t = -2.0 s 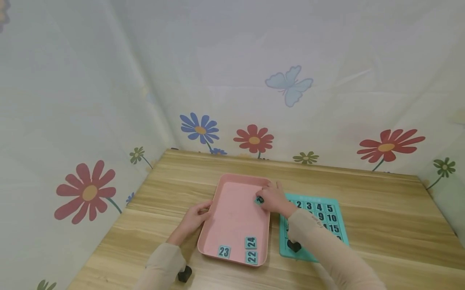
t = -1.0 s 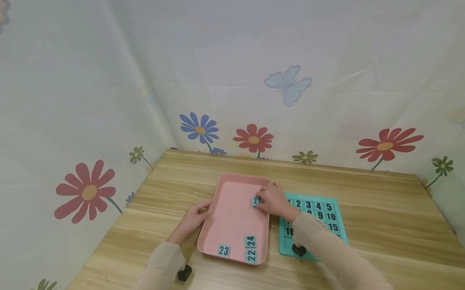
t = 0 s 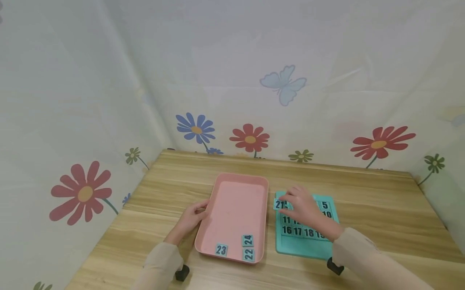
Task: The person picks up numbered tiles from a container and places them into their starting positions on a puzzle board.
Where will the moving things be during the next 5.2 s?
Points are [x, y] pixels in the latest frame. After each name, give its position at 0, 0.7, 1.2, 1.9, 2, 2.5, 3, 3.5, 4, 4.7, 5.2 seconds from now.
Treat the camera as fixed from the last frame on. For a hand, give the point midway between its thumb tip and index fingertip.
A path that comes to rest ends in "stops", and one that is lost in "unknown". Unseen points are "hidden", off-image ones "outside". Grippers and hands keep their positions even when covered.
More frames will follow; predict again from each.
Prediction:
teal number tile 21: [280, 205] [287, 226] [288, 237] [287, 241] stops
teal number tile 22: [248, 254] [248, 254] [248, 254] [248, 254] [248, 254] [248, 254] [248, 254] [244, 252] [240, 249] [242, 237] [257, 231]
right hand: [273, 205] [280, 225] [281, 237] [279, 239] [277, 238] [253, 234] [241, 247] [236, 247] [233, 246] [235, 236] [250, 230]

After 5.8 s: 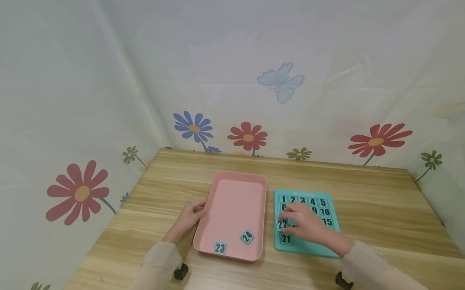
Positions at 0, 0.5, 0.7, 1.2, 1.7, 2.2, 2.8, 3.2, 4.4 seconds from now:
teal number tile 22: [282, 225] [297, 234] [298, 238] stops
right hand: [275, 223] [289, 233] [290, 237] [289, 239] [279, 231] [254, 222] [234, 232] [219, 238] [216, 238]

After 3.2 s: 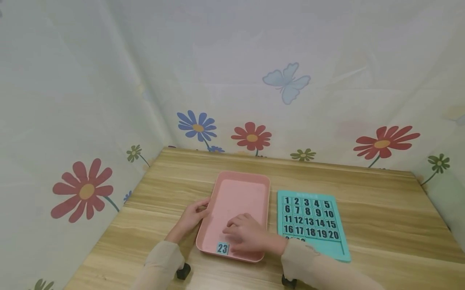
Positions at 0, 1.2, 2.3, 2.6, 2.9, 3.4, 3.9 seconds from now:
teal number tile 23: [223, 248] [220, 242] [269, 220] [285, 222] [298, 225] [313, 235] [312, 243]
right hand: [222, 238] [219, 238] [265, 218] [281, 219] [294, 223] [308, 232] [308, 240]

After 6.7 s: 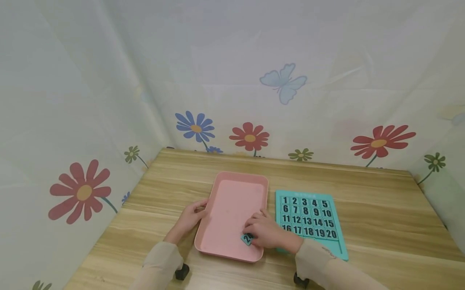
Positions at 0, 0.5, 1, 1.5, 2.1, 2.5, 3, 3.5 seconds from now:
teal number tile 24: [247, 238] [246, 237] [254, 226] [278, 221] [308, 225] [320, 233] [324, 244] [322, 244]
right hand: [242, 235] [241, 234] [248, 224] [270, 220] [301, 223] [311, 232] [315, 241] [313, 242]

